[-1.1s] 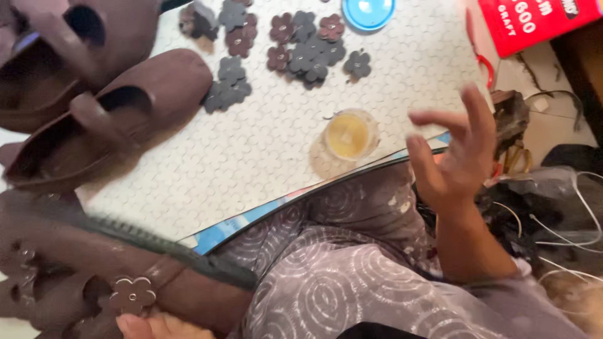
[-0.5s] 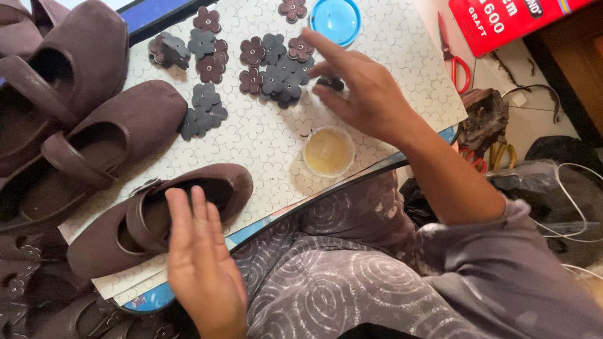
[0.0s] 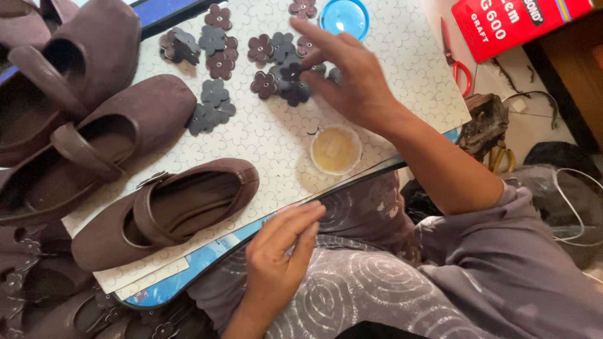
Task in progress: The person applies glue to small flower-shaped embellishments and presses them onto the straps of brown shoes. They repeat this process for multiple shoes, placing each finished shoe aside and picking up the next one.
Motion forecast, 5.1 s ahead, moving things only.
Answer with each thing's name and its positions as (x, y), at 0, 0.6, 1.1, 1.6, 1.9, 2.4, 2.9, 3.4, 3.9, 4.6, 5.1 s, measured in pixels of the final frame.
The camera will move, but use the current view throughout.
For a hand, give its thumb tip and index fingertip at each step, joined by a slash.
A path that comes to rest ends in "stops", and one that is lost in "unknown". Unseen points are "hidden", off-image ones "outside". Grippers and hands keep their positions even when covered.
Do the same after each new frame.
brown Mary Jane shoe: (166, 215) (166, 215) (166, 215) (166, 215) (166, 215) (166, 215) (166, 215) (166, 215) (166, 244) (159, 246) (167, 246)
leather flower embellishment, brown with grey back: (295, 85) (304, 205) (297, 205) (310, 205) (308, 214) (297, 224) (287, 247) (232, 244) (200, 265) (193, 252) (193, 255)
left hand: (315, 224)/(315, 207) (296, 204)/(290, 191) (290, 213)/(282, 191) (296, 216)/(288, 186) (293, 222)/(280, 190) (284, 231)/(267, 198) (272, 248)/(264, 212) (198, 231)/(156, 235) (208, 265)/(183, 266) (207, 263)/(185, 257) (203, 258)/(185, 263)
right hand: (303, 79)/(296, 21) (330, 188)/(334, 148) (329, 198)/(351, 166) (342, 229)/(327, 213) (335, 225)/(310, 216) (326, 231)/(301, 225) (303, 236)/(292, 231) (250, 240)/(231, 210) (224, 259)/(185, 214) (215, 252)/(180, 206) (222, 251)/(184, 205)

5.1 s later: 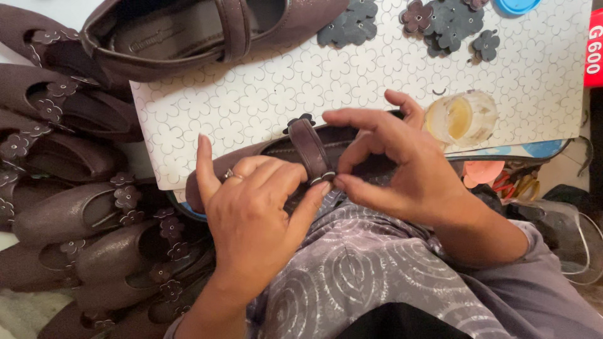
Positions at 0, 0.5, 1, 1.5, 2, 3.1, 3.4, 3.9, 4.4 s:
brown Mary Jane shoe: (300, 160) (308, 184) (297, 147) (284, 152) (284, 143) stops
leather flower embellishment, brown with grey back: (416, 16) (416, 16) (416, 16) (416, 16) (484, 30) (361, 186) (368, 177) (396, 182) (397, 191)
left hand: (325, 187)/(302, 187) (321, 215)/(304, 213) (319, 183)/(294, 188) (312, 177)/(285, 196) (325, 185)/(291, 178) (372, 186)/(369, 172) (377, 183)/(372, 162) (395, 195)/(395, 161) (393, 199)/(392, 164)
right hand: (346, 187)/(334, 122) (359, 238)/(352, 206) (413, 240)/(465, 210) (461, 52)/outside (463, 59)/outside (439, 157)/(469, 129) (461, 187)/(476, 168) (435, 201)/(434, 187) (440, 198)/(437, 185)

